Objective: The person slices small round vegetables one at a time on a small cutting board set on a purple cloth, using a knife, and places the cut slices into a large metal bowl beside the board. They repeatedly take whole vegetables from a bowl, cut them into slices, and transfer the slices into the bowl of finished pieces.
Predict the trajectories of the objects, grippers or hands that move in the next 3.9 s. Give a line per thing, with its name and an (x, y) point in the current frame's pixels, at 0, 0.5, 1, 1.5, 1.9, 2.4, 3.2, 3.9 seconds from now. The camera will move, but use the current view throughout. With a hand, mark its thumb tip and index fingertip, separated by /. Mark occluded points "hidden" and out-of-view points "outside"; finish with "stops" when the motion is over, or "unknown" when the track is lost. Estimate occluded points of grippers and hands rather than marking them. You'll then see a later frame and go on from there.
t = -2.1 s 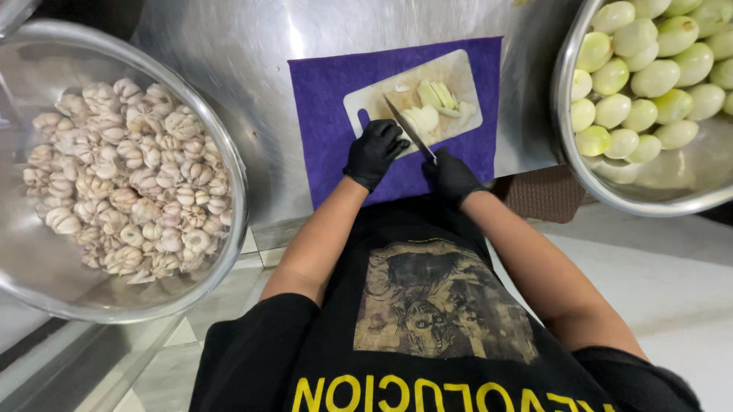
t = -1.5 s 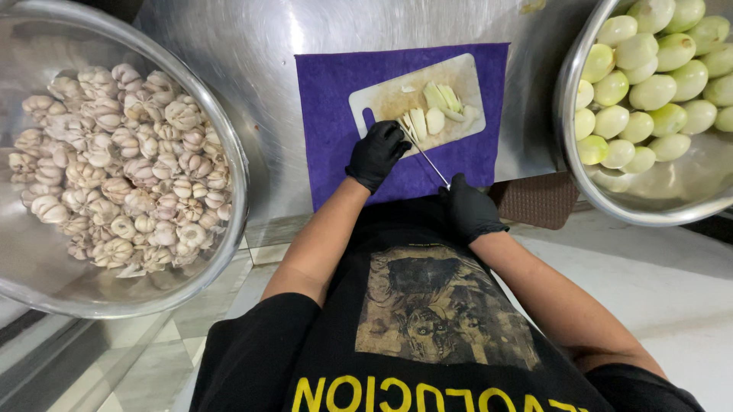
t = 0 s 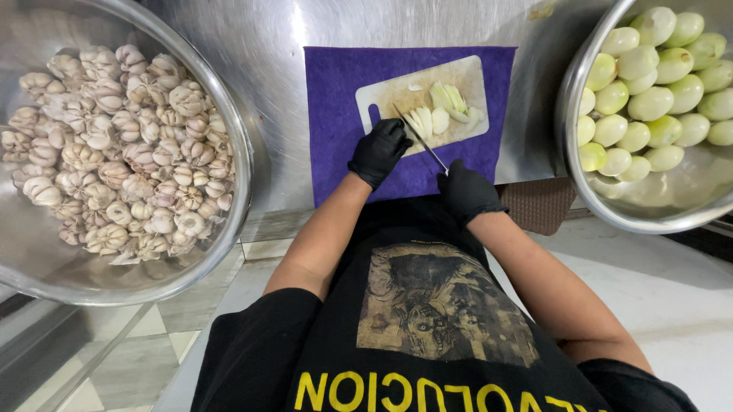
kitchen knife: (427, 148) (419, 140) (413, 147) (428, 169) (490, 118) (466, 94) (494, 106) hidden
small white cutting board: (423, 108) (423, 108) (423, 108) (423, 108) (421, 106) (399, 104) (390, 94) outside
sliced pale onion pieces: (435, 114) (435, 115) (428, 113) (426, 110) (420, 109) (393, 108) (378, 95) (690, 25)
left hand: (412, 142)/(404, 134) (410, 142)/(405, 131) (406, 141)/(400, 136) (407, 137)/(399, 131) (375, 122)/(364, 118) (357, 97)/(337, 107) (326, 65)/(333, 75) outside
right hand: (439, 179)/(454, 176) (432, 170)/(448, 162) (411, 161)/(423, 156) (431, 195)/(445, 191) (482, 161)/(494, 152) (465, 108)/(468, 103) (481, 133)/(496, 114) (490, 133)/(498, 112)

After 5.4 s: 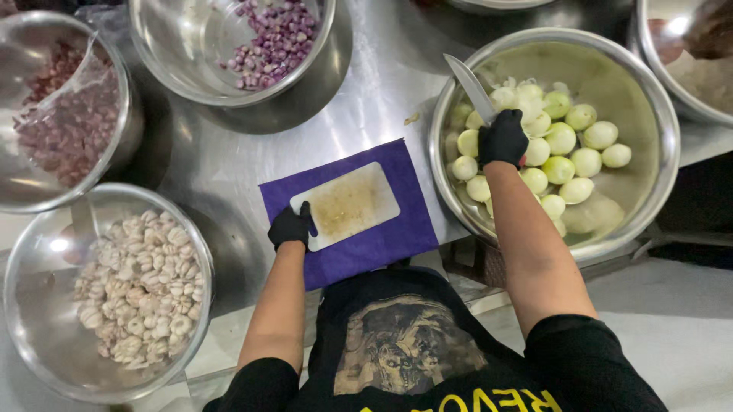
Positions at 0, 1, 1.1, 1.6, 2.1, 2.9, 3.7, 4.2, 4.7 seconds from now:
kitchen knife: (479, 98) (381, 215) (374, 220) (372, 222) (370, 220) (380, 237) (377, 235) (373, 224) (371, 225)
left hand: (309, 200)/(293, 210) (363, 221)/(352, 196) (357, 216)/(345, 200) (359, 216)/(346, 208) (350, 232)/(344, 209) (359, 238)/(358, 220) stops
right hand: (478, 127)/(499, 114) (387, 240)/(395, 236) (379, 241)/(386, 239) (380, 244)/(392, 244) (372, 238)/(381, 245) (385, 257)/(394, 252) (381, 255)/(392, 250) stops

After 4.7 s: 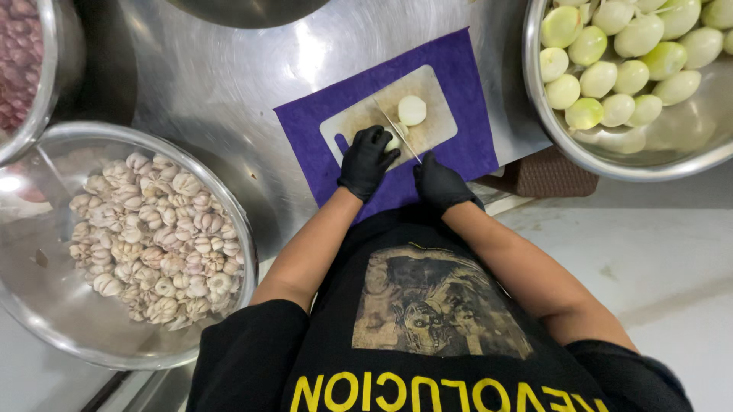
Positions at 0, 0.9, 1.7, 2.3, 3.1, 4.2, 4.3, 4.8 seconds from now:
kitchen knife: (403, 140) (416, 156) (410, 140) (413, 136) (419, 157) (401, 147) (404, 145) (407, 156)
peeled pale onion: (389, 140) (397, 137) stops
right hand: (415, 168)/(427, 163) (427, 180)/(438, 176) (421, 165)/(433, 157) (421, 164)/(434, 155) (431, 182)/(445, 174) (414, 170)/(424, 160) (417, 174)/(424, 163) (418, 175)/(429, 168)

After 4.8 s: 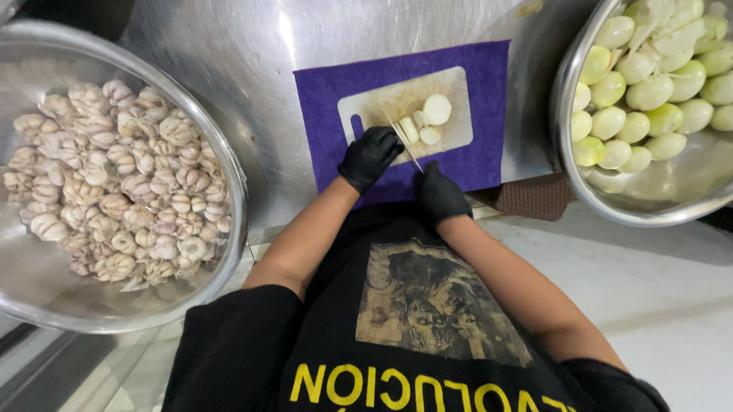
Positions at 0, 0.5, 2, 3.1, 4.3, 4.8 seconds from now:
kitchen knife: (410, 153) (415, 153) (404, 140) (455, 131) (485, 145) (410, 172)
peeled pale onion: (408, 132) (408, 131) (410, 132) (416, 118) stops
peeled pale onion half: (436, 110) (436, 110) (436, 110) (436, 110) hidden (348, 49)
left hand: (403, 148)/(396, 138) (403, 147)/(393, 139) (404, 146)/(393, 139) (448, 147)/(460, 139) (447, 104)/(455, 86) (362, 53)/(355, 31)
right hand: (417, 174)/(428, 170) (426, 181)/(438, 178) (414, 162)/(427, 159) (465, 162)/(462, 162) (469, 173)/(468, 177) (421, 197)/(429, 191)

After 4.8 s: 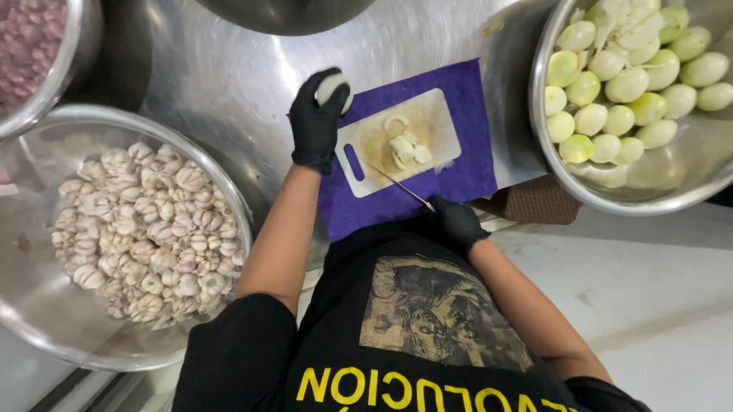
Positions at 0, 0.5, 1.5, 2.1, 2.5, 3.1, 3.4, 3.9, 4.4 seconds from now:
kitchen knife: (410, 191) (427, 157) (416, 174) (406, 172) (413, 177) (411, 177) (408, 167) (405, 166) (413, 175)
peeled pale onion: (404, 149) (410, 134) stops
peeled pale onion half: (332, 90) (376, 158) (385, 157) (381, 158) (385, 153) stops
left hand: (347, 91)/(338, 74) (386, 173)/(390, 152) (391, 168)/(388, 153) (386, 165)/(379, 149) (390, 166)/(388, 149) (393, 167)/(393, 150) stops
right hand: (424, 213)/(431, 207) (444, 177)/(450, 170) (428, 195)/(435, 193) (414, 189)/(420, 183) (425, 197)/(433, 193) (417, 208)/(430, 201) (417, 191)/(428, 185) (418, 193)/(429, 188) (424, 195)/(436, 189)

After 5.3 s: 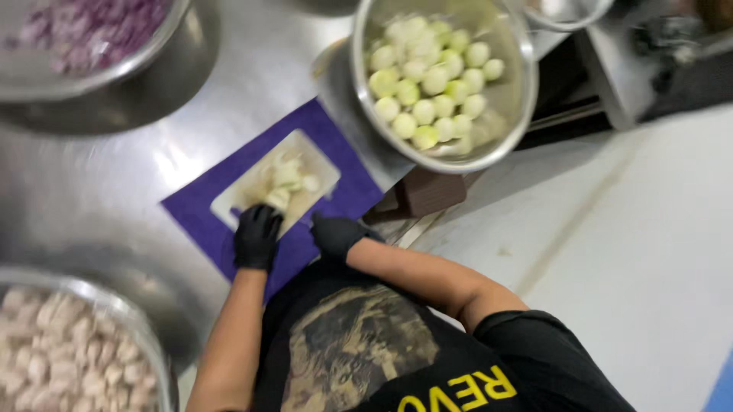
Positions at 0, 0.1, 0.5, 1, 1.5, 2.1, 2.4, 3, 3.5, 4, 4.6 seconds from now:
kitchen knife: (300, 225) (298, 222) (294, 223) (292, 216) (290, 221) (287, 212) (297, 223) (291, 208) (303, 217) (290, 212) (314, 220)
right hand: (310, 234)/(312, 221) (313, 236)/(317, 227) (313, 237)/(318, 230) (307, 230)/(310, 226) (312, 235)/(316, 228) (305, 231)/(313, 222) (313, 237)/(317, 227) (303, 230)/(310, 225) (321, 233)/(329, 228) (308, 229)/(314, 211) (338, 237)/(341, 230)

